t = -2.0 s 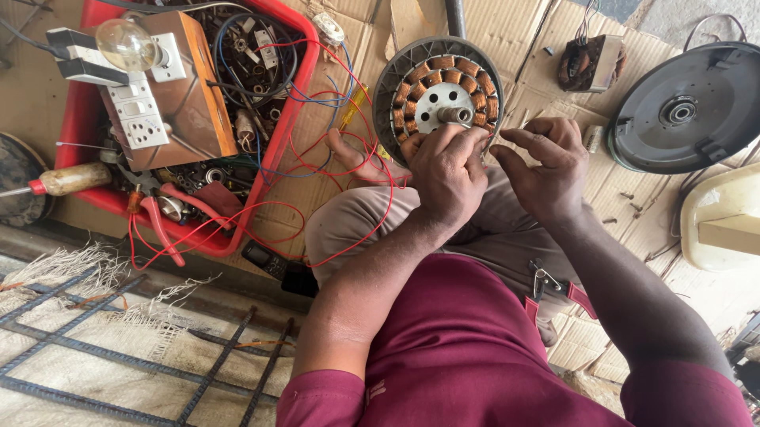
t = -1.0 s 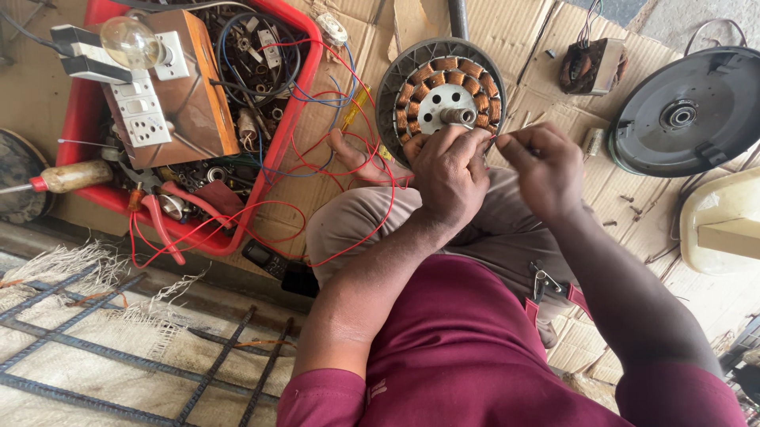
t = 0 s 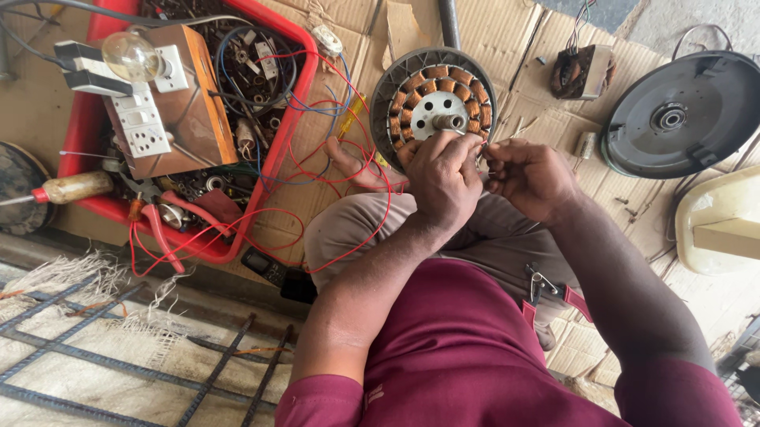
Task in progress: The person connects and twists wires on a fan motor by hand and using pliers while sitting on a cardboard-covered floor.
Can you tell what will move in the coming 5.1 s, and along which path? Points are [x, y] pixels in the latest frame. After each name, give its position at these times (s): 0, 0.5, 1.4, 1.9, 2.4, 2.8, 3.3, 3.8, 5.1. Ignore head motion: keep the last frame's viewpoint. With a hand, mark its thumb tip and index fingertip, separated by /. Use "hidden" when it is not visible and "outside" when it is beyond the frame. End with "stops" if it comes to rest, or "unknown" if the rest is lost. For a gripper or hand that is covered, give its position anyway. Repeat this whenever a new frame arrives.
right hand: [498, 147]/[493, 150] [491, 156]/[499, 137] [495, 155]/[501, 140] [511, 160]/[502, 146] [503, 151]/[504, 152] [506, 161]/[510, 139] [499, 151]/[505, 142] [506, 159]/[507, 141] [504, 134]/[498, 152]

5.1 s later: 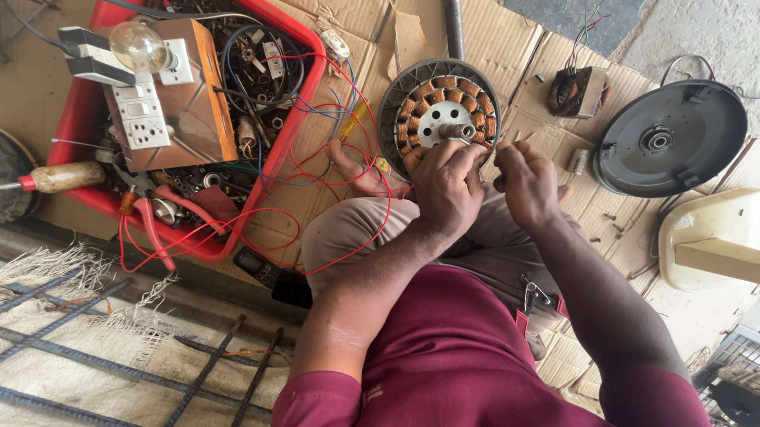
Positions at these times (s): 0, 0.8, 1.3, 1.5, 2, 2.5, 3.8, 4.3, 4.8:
red-handled wire stripper pliers: [536, 295] [536, 295] [536, 295] [536, 295] [536, 295] [536, 295] [532, 294] [605, 291] [598, 278]
long red wire: [386, 216] [363, 194] [393, 210] stops
thin black wire: hidden hidden [723, 282] [723, 282] [632, 258] [625, 266] outside outside outside
left hand: [474, 160]/[485, 148] [487, 182]/[486, 153] [566, 343]/[573, 313] [576, 373]/[591, 345] [590, 410]/[613, 391] outside/[599, 426] [388, 282]/[388, 270] [449, 253]/[456, 243] [461, 246]/[467, 240]
right hand: [503, 145]/[496, 162] [664, 234]/[654, 242] [620, 279]/[623, 276] [562, 274]/[569, 277] [554, 263]/[551, 261] [525, 268]/[527, 260] [538, 303]/[557, 291] [597, 315]/[605, 309] [562, 291]/[577, 265]

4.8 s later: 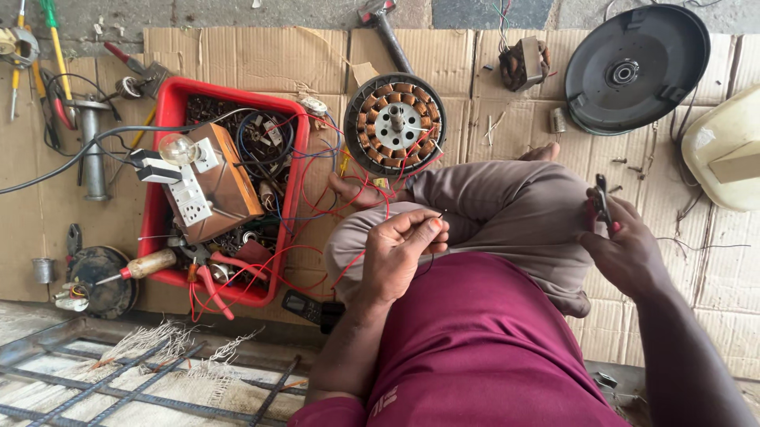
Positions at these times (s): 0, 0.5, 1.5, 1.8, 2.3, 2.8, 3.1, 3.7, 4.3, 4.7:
red-handled wire stripper pliers: [603, 208] [529, 229] [488, 227] [488, 228] [489, 225] [482, 222] [679, 157] [563, 276] [543, 241] [543, 241]
long red wire: [387, 208] [387, 208] [387, 208] [387, 208] [387, 208] [387, 208] [387, 208] [387, 208] [387, 208] [373, 244]
thin black wire: [430, 259] [461, 207] [466, 204] [480, 204] [482, 205] [479, 209] [430, 212] [623, 215] [361, 93] [318, 47]
left hand: [433, 222]/[441, 216] [460, 217]/[466, 210] [472, 226]/[476, 215] [475, 226]/[479, 215] [478, 225]/[479, 214] [487, 228]/[461, 221] [455, 223]/[423, 204] [288, 249]/[284, 233] [429, 173]/[431, 159] [432, 180]/[432, 170]
right hand: [580, 236]/[586, 205] [516, 257]/[516, 199] [495, 246]/[493, 197] [493, 240]/[493, 206] [492, 238]/[492, 208] [484, 236]/[482, 204] [634, 193]/[666, 143] [586, 288]/[586, 287] [431, 120]/[426, 104] [427, 130]/[421, 111]

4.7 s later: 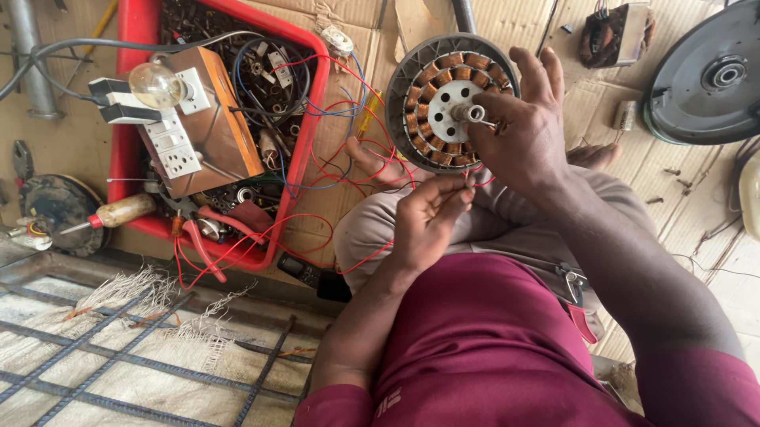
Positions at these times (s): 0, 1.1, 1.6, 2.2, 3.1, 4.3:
long red wire: [380, 249] [394, 209] [395, 211] [391, 215] [390, 219] [389, 221]
thin black wire: [468, 178] [492, 139] [483, 134] [484, 136] stops
left hand: [467, 196]/[468, 180] [486, 136]/[487, 122] [471, 135]/[469, 127] [472, 139]/[475, 115] [469, 137]/[474, 125] [480, 141]/[483, 128]
right hand: [474, 129]/[473, 103] [509, 154]/[515, 140] [510, 148]/[515, 140] [496, 136]/[500, 126] [512, 127]/[513, 119] [502, 153]/[507, 144]

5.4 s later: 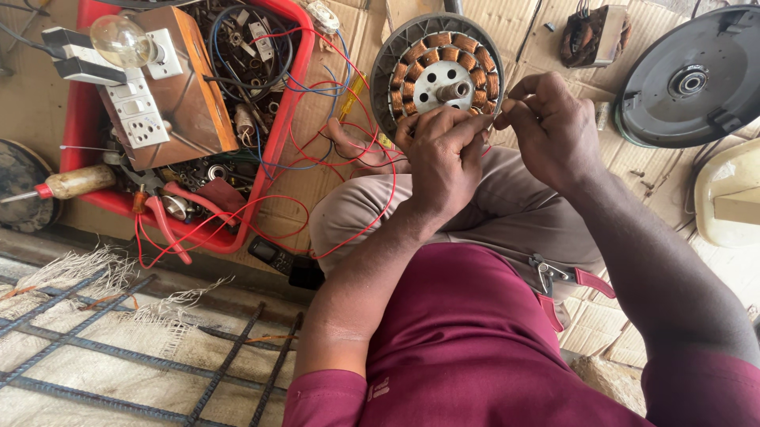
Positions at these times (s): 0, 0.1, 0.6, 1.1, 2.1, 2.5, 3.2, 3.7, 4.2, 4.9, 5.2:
left hand: [484, 132]/[493, 119] [479, 131]/[490, 120] [472, 132]/[487, 122] [475, 129]/[489, 120] [481, 125]/[490, 115] [487, 123]/[487, 115] stops
right hand: [512, 103]/[518, 97] [510, 104]/[517, 97] [521, 118]/[522, 105] [501, 132]/[501, 119] [503, 115]/[500, 116] [522, 108]/[512, 112] [503, 123]/[506, 117] [509, 110]/[508, 106] [519, 139]/[519, 124] [507, 152]/[504, 139] [512, 135]/[508, 134]

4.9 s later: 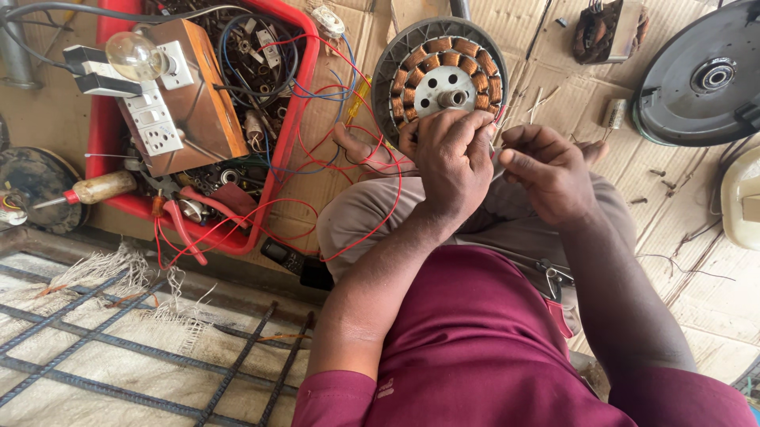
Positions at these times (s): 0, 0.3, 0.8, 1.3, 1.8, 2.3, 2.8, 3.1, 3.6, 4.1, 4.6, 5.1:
right hand: [511, 156]/[508, 142] [516, 137]/[512, 136] [506, 146]/[505, 116] [502, 144]/[509, 130] [494, 145]/[502, 118] [506, 125]/[510, 124] [536, 116]/[532, 107] [507, 144]/[509, 124] [511, 128]/[510, 131] [532, 145]/[531, 125] [504, 142]/[510, 123] [515, 120]/[510, 130]

